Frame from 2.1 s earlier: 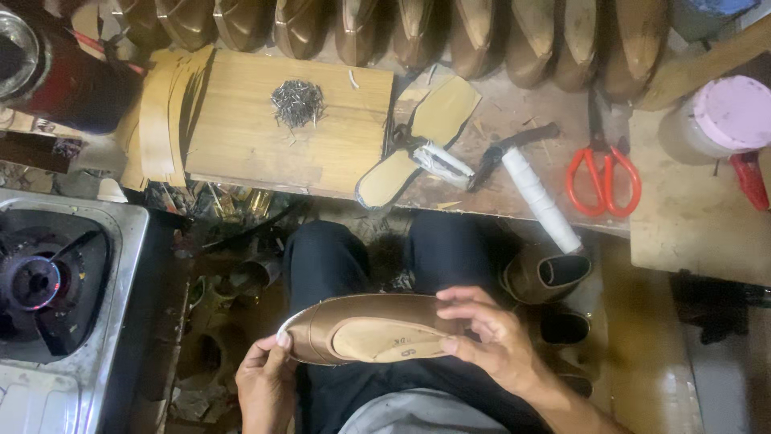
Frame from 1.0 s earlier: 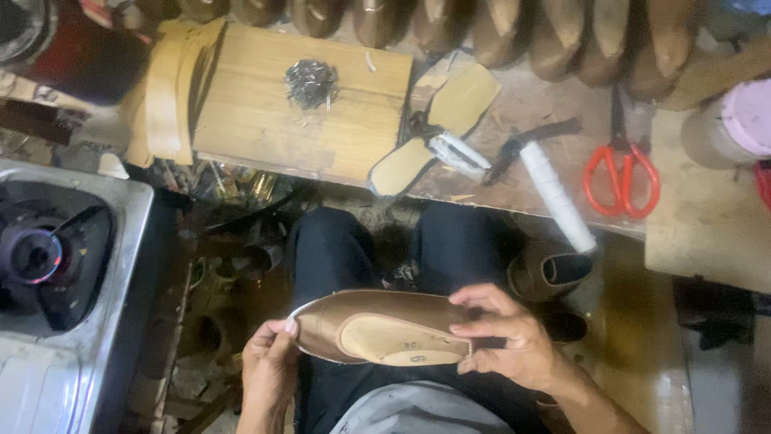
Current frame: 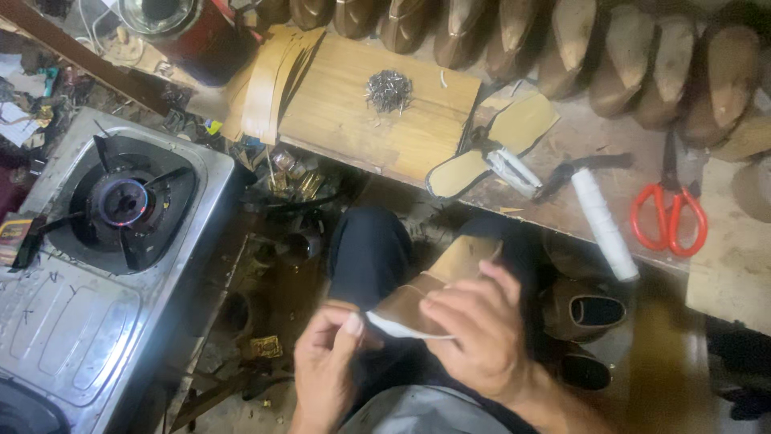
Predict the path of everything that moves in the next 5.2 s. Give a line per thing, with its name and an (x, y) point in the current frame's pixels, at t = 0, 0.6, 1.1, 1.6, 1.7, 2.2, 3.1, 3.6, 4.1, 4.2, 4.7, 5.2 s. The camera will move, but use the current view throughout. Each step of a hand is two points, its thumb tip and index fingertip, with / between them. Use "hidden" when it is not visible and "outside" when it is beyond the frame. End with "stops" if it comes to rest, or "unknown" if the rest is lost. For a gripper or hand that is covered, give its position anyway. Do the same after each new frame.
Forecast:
brown leather shoe on a wooden last: (428, 292) (424, 334) (422, 314) (421, 312) (421, 308) (439, 309) (431, 336) (450, 299) (454, 307) (455, 308) (453, 311) (452, 314)
white-handled lasting pliers: (506, 164) (506, 164) (506, 164) (519, 128) (581, 119) (508, 327) (560, 355) (511, 316) (513, 306) (515, 306) (507, 320) (511, 306)
left hand: (359, 321)/(361, 317) (415, 316)/(422, 289) (416, 286)/(418, 268) (416, 285)/(416, 262) (417, 282)/(417, 257) (453, 311)/(446, 275) (497, 379)/(503, 323) (459, 300)/(462, 265) (468, 301)/(473, 259) (464, 297)/(473, 261) (459, 303)/(473, 266) (463, 304)/(472, 268)
right hand: (423, 326)/(427, 302) (424, 325)/(427, 305) (487, 205)/(500, 175) (537, 135)/(544, 111) (576, 148)/(585, 137) (526, 352)/(516, 340) (579, 372)/(596, 384) (495, 330)/(508, 340) (495, 315)/(519, 340) (502, 318)/(518, 340) (495, 326)/(486, 330) (494, 318)/(517, 340)

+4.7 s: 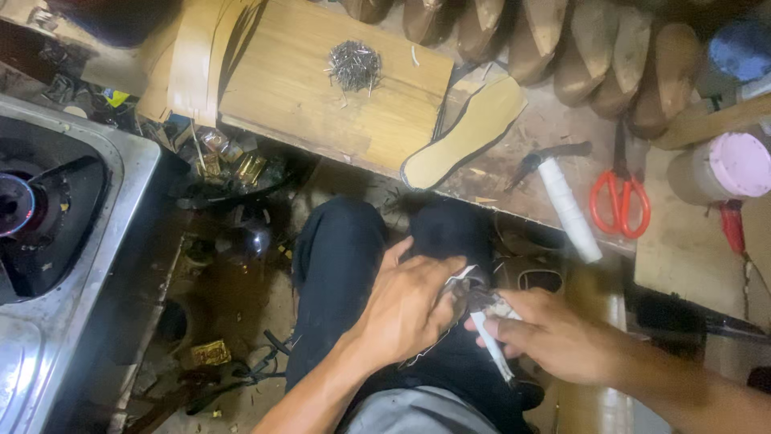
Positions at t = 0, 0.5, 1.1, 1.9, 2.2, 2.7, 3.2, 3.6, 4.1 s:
brown leather shoe on a wooden last: (441, 310) (441, 313) (422, 305) (423, 318) (422, 315) (422, 326) (416, 325) (411, 321) (411, 313)
white-handled lasting pliers: (490, 312) (497, 300) (466, 283) (465, 296) (451, 300) (464, 311) (444, 293) (429, 303) (533, 320)
left hand: (447, 301)/(459, 262) (451, 302)/(458, 264) (421, 274)/(440, 239) (426, 271)/(441, 257) (424, 267)/(432, 259) (415, 290)/(421, 263) (395, 296)/(409, 252) (393, 292)/(406, 249) (388, 288)/(400, 244)
right hand: (482, 320)/(469, 323) (482, 313)/(503, 332) (453, 293)/(466, 313) (456, 310)/(472, 322) (444, 311)/(461, 320) (452, 320)/(448, 330) (449, 311)/(455, 309) (436, 315)/(438, 313) (498, 330)/(482, 315)

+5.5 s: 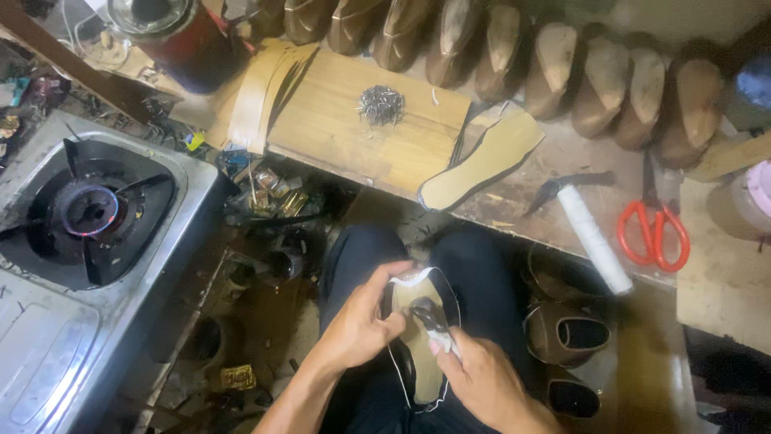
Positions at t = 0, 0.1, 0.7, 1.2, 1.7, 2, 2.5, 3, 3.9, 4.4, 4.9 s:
brown leather shoe on a wooden last: (423, 338) (421, 338) (426, 343) (425, 336) (411, 320) (417, 317) (448, 311) (422, 358) (421, 386) (447, 403) (438, 291)
white-handled lasting pliers: (440, 336) (439, 332) (451, 343) (445, 309) (451, 365) hidden hidden hidden hidden hidden (444, 431)
left hand: (398, 318)/(405, 269) (398, 319)/(406, 270) (400, 331)/(417, 276) (402, 321)/(413, 273) (398, 303)/(389, 257) (397, 284)/(392, 251) (345, 273)/(359, 235) (392, 359)/(401, 327) (380, 379)/(398, 382) (414, 395)/(454, 390) (454, 337)/(451, 286)
right hand: (439, 346)/(445, 344) (449, 357)/(447, 348) (450, 349)/(457, 347) (451, 339)/(459, 338) (448, 353)/(455, 342) (480, 357)/(484, 335) (482, 362)/(487, 334) (476, 373)/(467, 353) (469, 391)/(457, 376) (506, 396)/(481, 398) outside/(464, 424)

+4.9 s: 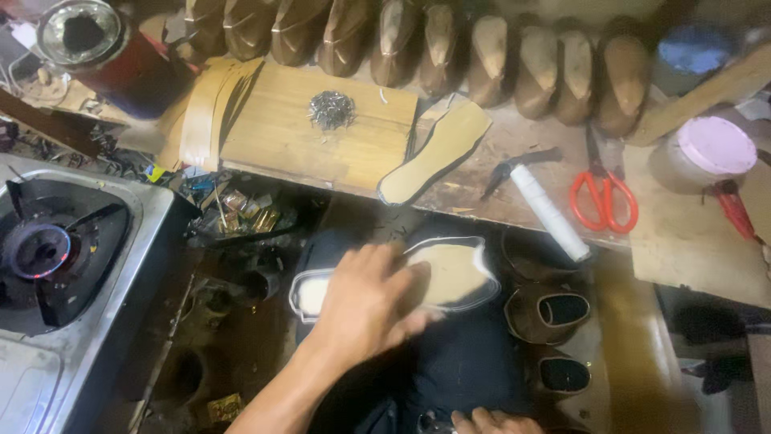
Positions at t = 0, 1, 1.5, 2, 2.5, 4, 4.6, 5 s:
brown leather shoe on a wooden last: (404, 280) (380, 304) (386, 287) (383, 296) (379, 289) (385, 290) (386, 291) (376, 303)
white-handled lasting pliers: (438, 426) (471, 293) (463, 280) (469, 287) (459, 290) (453, 296) (452, 292) (478, 326)
left hand: (425, 323)/(416, 272) (426, 320)/(427, 290) (426, 302)/(426, 269) (426, 310)/(420, 290) (417, 298)/(415, 280) (418, 311)/(416, 297) (416, 308)/(414, 293) (448, 293)/(447, 263)
right hand: outside/(457, 415) (470, 298)/(460, 299) (463, 297)/(463, 288) (469, 297)/(463, 299) (453, 295)/(457, 306) (453, 303)/(455, 313) (455, 303)/(454, 309) (466, 333)/(461, 340)

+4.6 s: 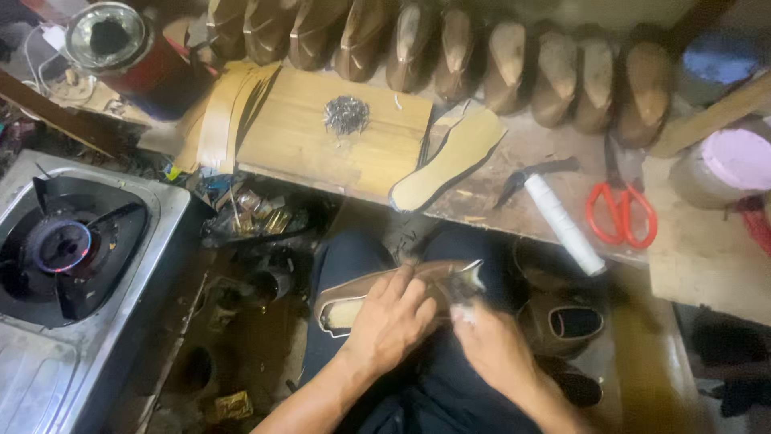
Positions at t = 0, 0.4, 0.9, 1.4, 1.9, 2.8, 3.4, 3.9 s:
brown leather shoe on a wooden last: (395, 299) (385, 310) (406, 278) (406, 290) (405, 293) (404, 289) (408, 283) (413, 281)
white-handled lasting pliers: (463, 303) (488, 338) (434, 354) (397, 371) (391, 361) (408, 361) (409, 342) (416, 339)
left hand: (425, 317)/(424, 303) (459, 303)/(458, 273) (356, 306)/(338, 283) (358, 353)/(351, 323) (354, 350)/(352, 321) (367, 338)/(368, 305) (361, 320)/(365, 294) (373, 310)/(370, 294)
right hand: (465, 314)/(465, 321) (475, 345)/(470, 352) (428, 361)/(418, 351) (400, 385)/(390, 367) (388, 367)/(386, 341) (407, 372)/(396, 363) (411, 348)/(406, 321) (425, 354)/(420, 331)

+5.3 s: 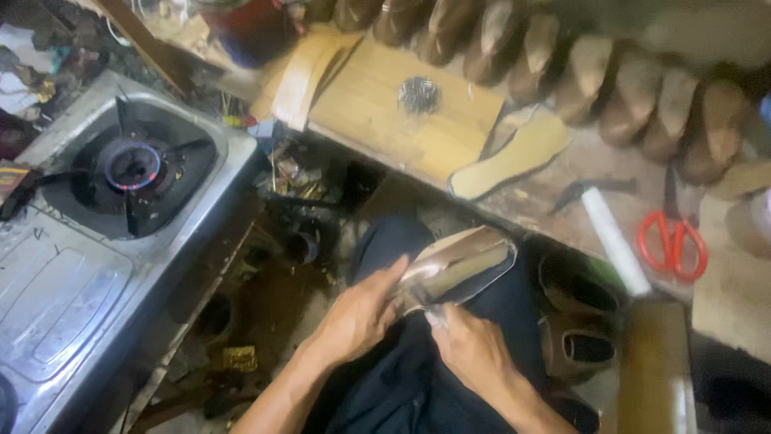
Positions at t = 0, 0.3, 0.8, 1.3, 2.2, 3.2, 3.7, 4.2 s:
brown leather shoe on a wooden last: (452, 268) (452, 269) (467, 306) (448, 308) (370, 252) (291, 241) (409, 316) (491, 353)
white-handled lasting pliers: (431, 313) (439, 321) (572, 324) (518, 392) (467, 290) (376, 211) (497, 353) (541, 345)
left hand: (393, 306)/(406, 254) (396, 306)/(405, 257) (400, 327)/(413, 288) (417, 280)/(416, 251) (353, 268)/(362, 253) (202, 259)/(258, 220) (416, 302)/(407, 264) (503, 346)/(497, 286)
right hand: (434, 331)/(444, 327) (441, 333)/(451, 322) (576, 312)/(551, 308) (484, 377)/(511, 353) (421, 300)/(433, 260) (347, 243)/(351, 205) (480, 364)/(477, 338) (550, 367)/(531, 341)

